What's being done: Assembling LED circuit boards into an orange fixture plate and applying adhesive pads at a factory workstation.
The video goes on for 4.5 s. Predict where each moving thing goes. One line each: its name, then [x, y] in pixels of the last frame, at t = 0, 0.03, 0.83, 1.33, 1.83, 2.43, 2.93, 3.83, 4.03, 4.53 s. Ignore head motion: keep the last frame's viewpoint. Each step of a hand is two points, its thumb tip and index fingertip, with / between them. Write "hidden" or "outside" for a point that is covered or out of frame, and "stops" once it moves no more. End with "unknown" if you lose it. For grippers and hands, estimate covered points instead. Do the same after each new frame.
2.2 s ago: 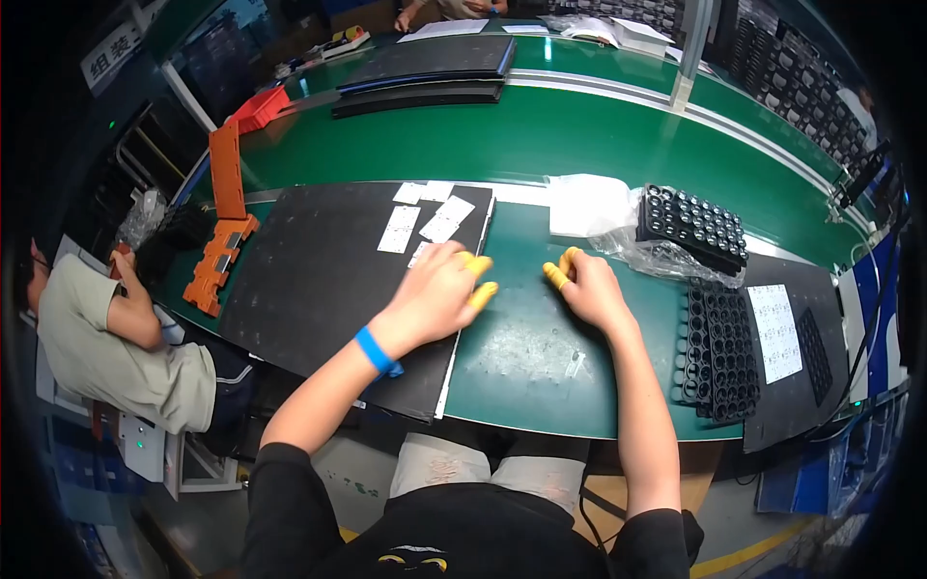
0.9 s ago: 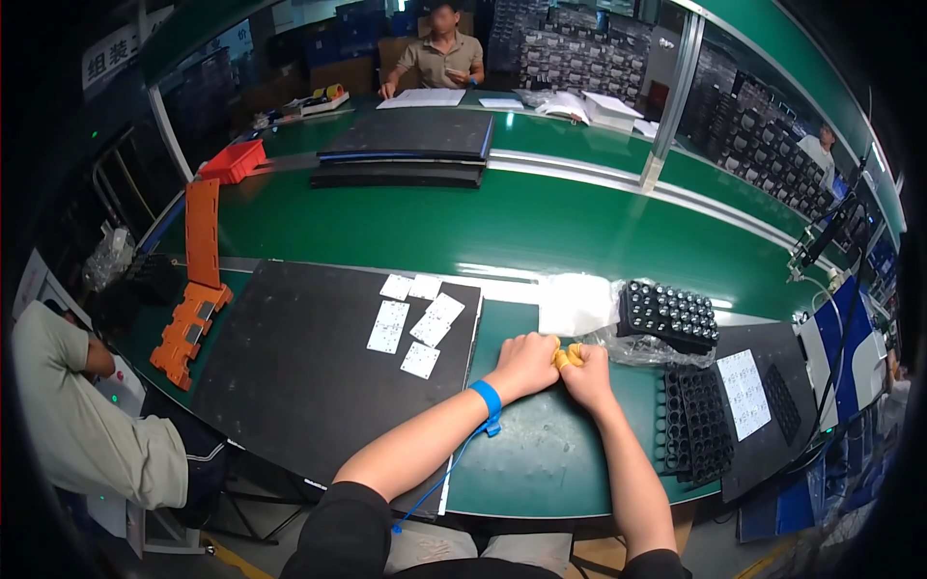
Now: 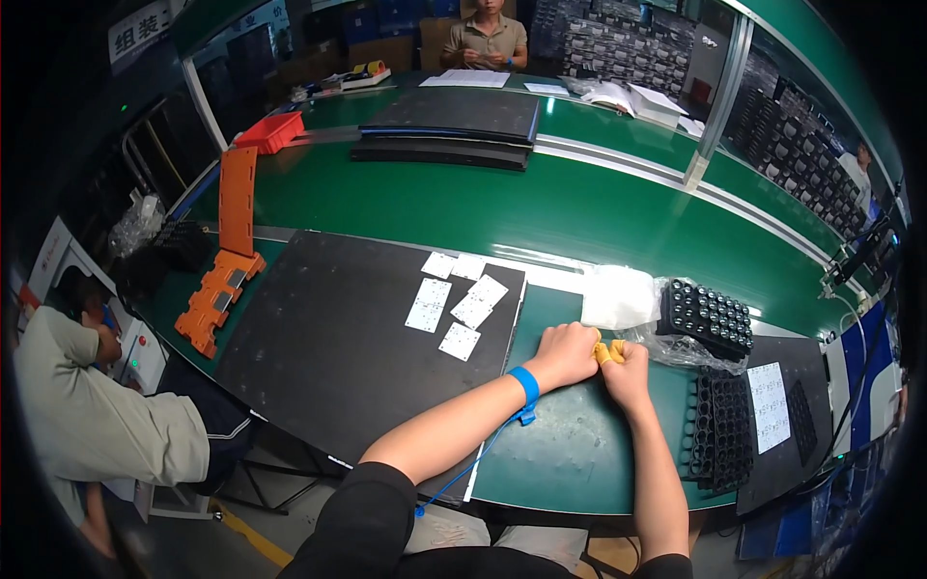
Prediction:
left hand: [588, 355]/[585, 351] [588, 355]/[585, 352] [594, 335]/[613, 306] [626, 365]/[630, 346] [626, 367]/[634, 348] [625, 367]/[633, 349] [624, 365]/[633, 346] [623, 365]/[634, 344] [624, 362]/[632, 341] [511, 502]/[519, 488]
right hand: [600, 352]/[608, 366] [600, 351]/[609, 366] [603, 336]/[592, 355] [575, 375]/[579, 362] [575, 386]/[579, 358] [574, 385]/[578, 357] [576, 383]/[581, 357] [572, 380]/[578, 358] [569, 375]/[576, 357] [573, 347]/[574, 354]

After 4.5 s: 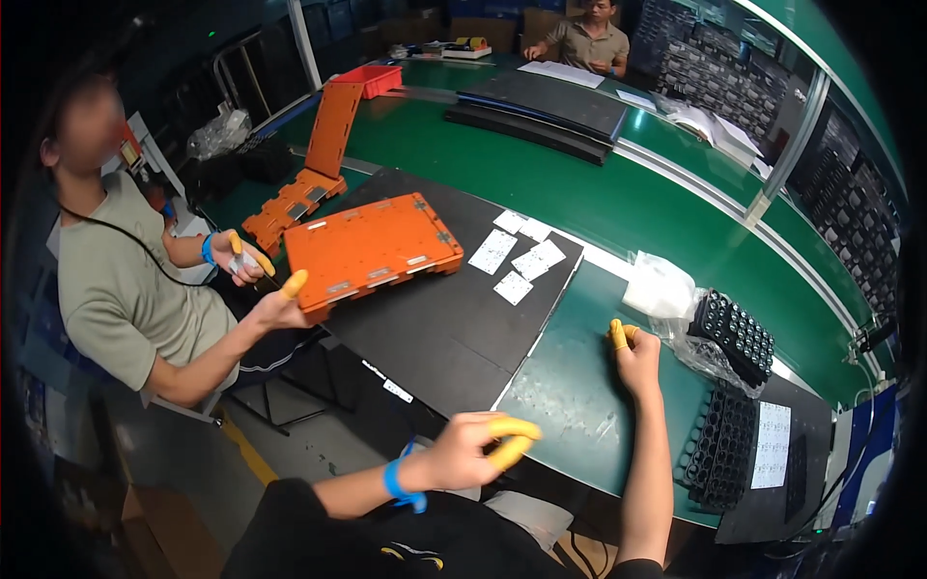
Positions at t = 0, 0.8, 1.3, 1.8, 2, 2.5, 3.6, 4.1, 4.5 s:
orange hinged fixture plate: [372, 250] [372, 250] [372, 250] [372, 250] [403, 269] [396, 261] [545, 426] [610, 392] [605, 389]
left hand: [524, 442]/[535, 430] [365, 359]/[362, 350] [352, 329]/[340, 326] [338, 253]/[320, 235] [369, 243]/[353, 240] [359, 239]/[352, 253] [467, 408]/[478, 382] [567, 385]/[567, 392] [567, 388]/[551, 401]
right hand: [613, 327]/[612, 336] [615, 328]/[613, 333] [617, 329]/[614, 333] [615, 328]/[612, 332] [616, 327]/[614, 333] [613, 325]/[611, 335] [593, 396]/[587, 380] [641, 365]/[633, 379] [638, 381]/[661, 400]

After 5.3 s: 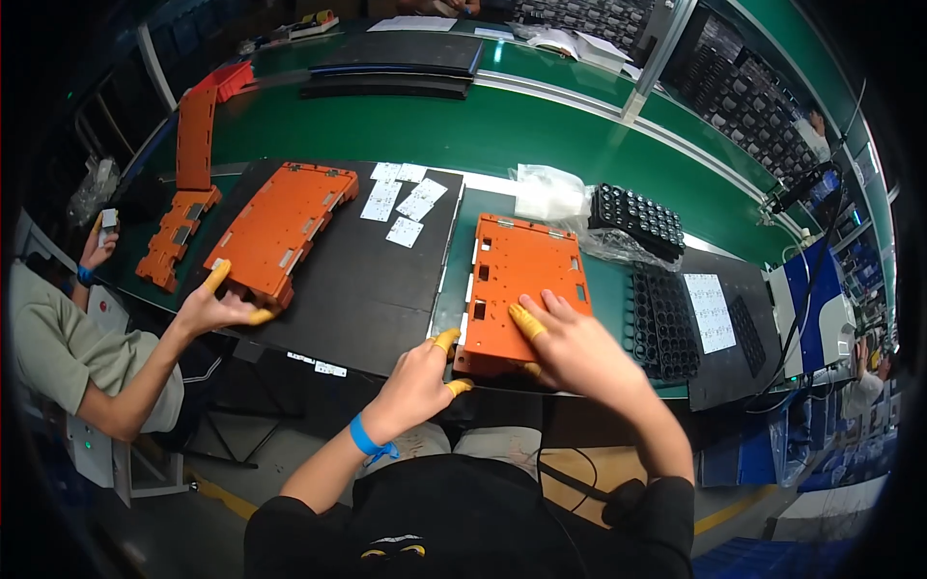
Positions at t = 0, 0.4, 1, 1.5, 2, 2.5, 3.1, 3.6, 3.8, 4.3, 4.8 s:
left hand: [465, 379]/[455, 334] [462, 377]/[458, 335] [461, 377]/[459, 333] [416, 278]/[408, 264] [397, 250]/[376, 235] [404, 261]/[381, 240] [407, 259]/[382, 237] [399, 261]/[379, 236] [400, 264]/[381, 238] [407, 261]/[386, 238] [410, 262]/[394, 241]
right hand: [534, 361]/[521, 308] [604, 156]/[622, 136] [571, 174]/[580, 157] [558, 196]/[565, 180] [605, 206]/[610, 193] [627, 217]/[632, 213] [627, 215]/[633, 209] [526, 254]/[524, 237] [471, 290]/[470, 269] [476, 291]/[469, 284] [481, 288]/[474, 285]

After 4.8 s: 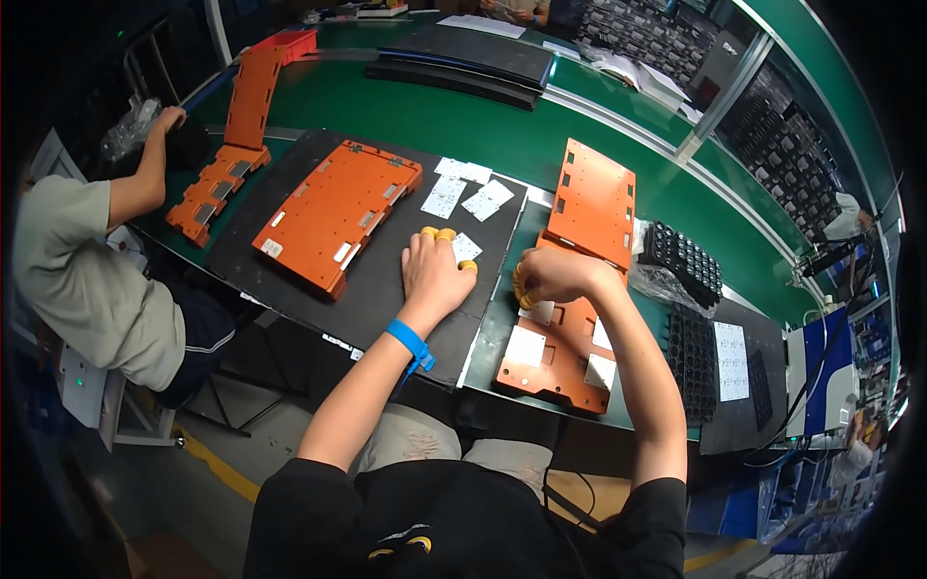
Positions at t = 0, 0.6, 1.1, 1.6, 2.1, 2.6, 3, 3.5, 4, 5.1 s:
square white LED board: [537, 310] [537, 310] [537, 310] [537, 310] [537, 310] [537, 310] [537, 310] [538, 312] [541, 306] [573, 288]
left hand: [464, 264]/[450, 239] [465, 260]/[449, 237] [470, 259]/[450, 237] [470, 256]/[451, 235] [550, 410]/[549, 390] [547, 413]/[559, 385] [537, 355]/[526, 341] [539, 331]/[512, 318] [540, 318]/[524, 306] [534, 350]/[517, 345]
right hand: [531, 303]/[523, 298] [531, 310]/[529, 303] [534, 314]/[532, 305] [538, 320]/[534, 306] [538, 321]/[534, 306] [539, 315]/[534, 306] [539, 275]/[532, 268] [547, 279]/[546, 261] [546, 281]/[544, 272] [576, 305]/[581, 298]

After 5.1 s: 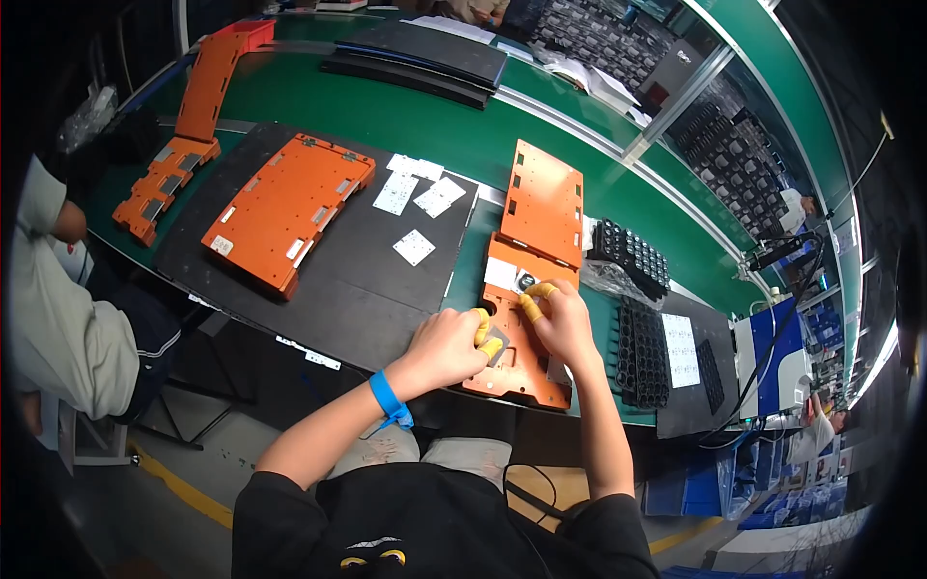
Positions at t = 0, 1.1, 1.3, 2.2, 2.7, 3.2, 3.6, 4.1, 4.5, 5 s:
large black foam sheet: [427, 51] [427, 51] [427, 51] [464, 56] [452, 51] [399, 68] [408, 97] [414, 109] [411, 120] [413, 143]
square white LED board: [494, 345] [514, 358] [518, 361] hidden hidden hidden [502, 319] stops
small round black lens: hidden hidden [517, 358] hidden hidden hidden hidden [496, 301] stops
left hand: [491, 346]/[473, 342] [563, 350]/[554, 344] [580, 346]/[555, 344] [582, 377]/[571, 374] [586, 377]/[575, 371] [583, 375]/[578, 375] [579, 285]/[567, 290] [448, 216]/[430, 200] [446, 222]/[431, 202] [449, 224]/[434, 202]
right hand: [530, 300]/[534, 294] [571, 209]/[575, 199] [542, 143]/[546, 136] [478, 89]/[492, 73] [489, 81]/[490, 72] [484, 147]/[468, 127] [482, 182]/[463, 171] [479, 189]/[473, 183] [484, 201]/[465, 188] [487, 157]/[516, 141]

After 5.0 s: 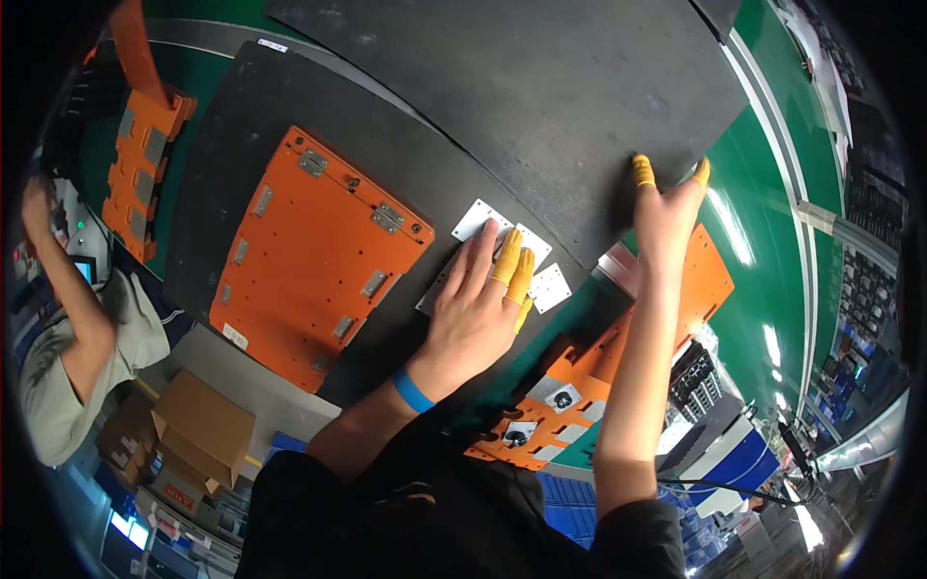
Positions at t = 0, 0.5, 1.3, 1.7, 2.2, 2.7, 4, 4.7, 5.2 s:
large black foam sheet: [536, 87] [507, 76] [489, 60] [497, 63] [625, 66] [551, 69] [551, 69] [551, 69] hidden
left hand: [526, 301]/[523, 255] [525, 300]/[525, 257] [524, 302]/[524, 256] [525, 302]/[523, 255] [550, 316]/[548, 278] [506, 337]/[494, 331] [517, 408]/[525, 386] [474, 388]/[482, 366] [464, 413]/[476, 398]
right hand: [642, 168]/[697, 165] [667, 163]/[666, 165] [656, 146]/[668, 151] [648, 173]/[657, 159] [684, 194]/[689, 183] [471, 153]/[450, 134] [642, 161]/[667, 143] [561, 304]/[588, 264] [526, 455]/[526, 441]

